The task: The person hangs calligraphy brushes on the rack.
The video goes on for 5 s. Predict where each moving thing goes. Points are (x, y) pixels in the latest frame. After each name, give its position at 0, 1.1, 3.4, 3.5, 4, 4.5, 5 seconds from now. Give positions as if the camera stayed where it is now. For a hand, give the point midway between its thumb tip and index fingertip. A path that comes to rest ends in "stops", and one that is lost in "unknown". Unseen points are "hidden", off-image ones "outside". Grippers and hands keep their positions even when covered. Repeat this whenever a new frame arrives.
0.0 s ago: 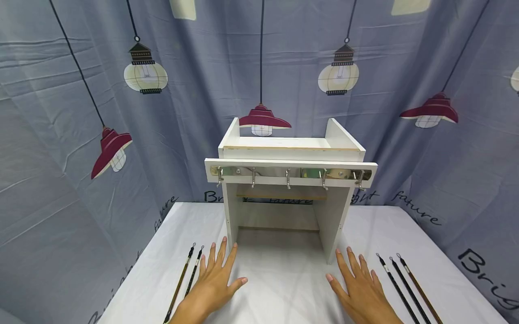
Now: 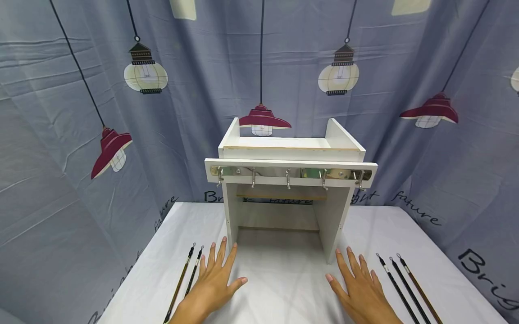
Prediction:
black calligraphy brush with white label: (399, 292) (399, 292) hidden hidden hidden (392, 249) (382, 220)

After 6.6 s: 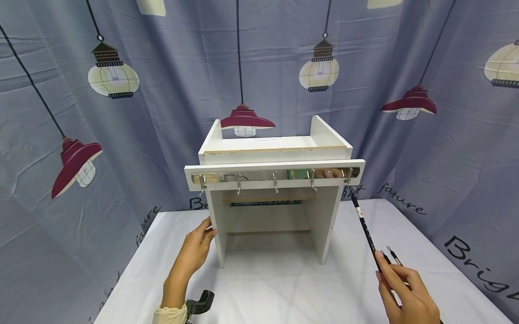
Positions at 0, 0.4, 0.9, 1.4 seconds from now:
black calligraphy brush with white label: (368, 237) (360, 234) (352, 233) (344, 231)
right hand: (386, 264) (373, 262) (360, 254) (350, 244)

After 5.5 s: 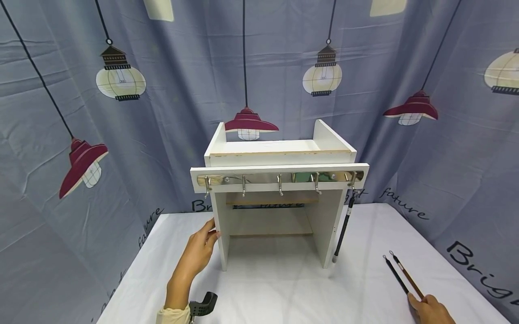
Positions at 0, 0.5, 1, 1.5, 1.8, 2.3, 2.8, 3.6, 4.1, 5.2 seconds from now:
plain black calligraphy brush: hidden hidden hidden (393, 252) (393, 245) (377, 239) (347, 236) (341, 236) (334, 235) (317, 233)

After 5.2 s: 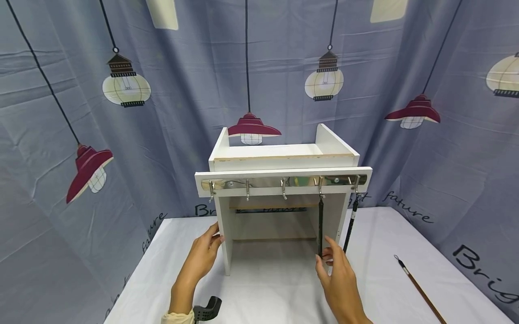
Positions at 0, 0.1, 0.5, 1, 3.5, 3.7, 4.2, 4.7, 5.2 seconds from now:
reddish-brown calligraphy brush: (424, 294) (424, 294) (424, 294) (424, 294) hidden hidden hidden hidden (411, 251)

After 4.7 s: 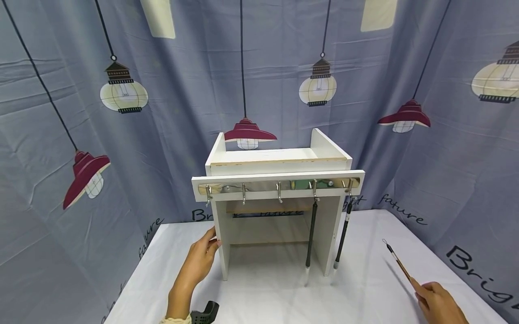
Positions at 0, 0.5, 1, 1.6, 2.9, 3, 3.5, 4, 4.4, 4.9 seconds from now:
reddish-brown calligraphy brush: hidden (404, 251) (388, 242) (322, 240) (297, 240) (297, 240) (292, 239) (286, 241) (280, 241) (278, 242)

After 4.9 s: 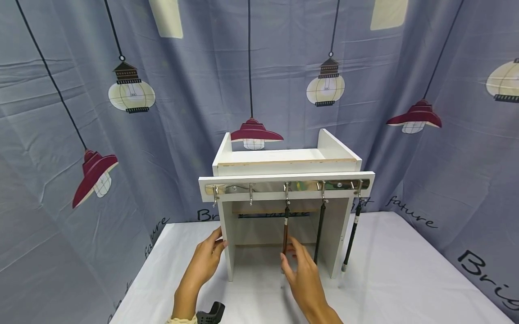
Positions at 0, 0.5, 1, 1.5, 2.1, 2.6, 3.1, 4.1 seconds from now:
left hand: (233, 233) (233, 233) (233, 234) (232, 234) (205, 251) (203, 293) (201, 310) (197, 316)
right hand: (292, 247) (339, 247) (376, 225) (350, 233) stops

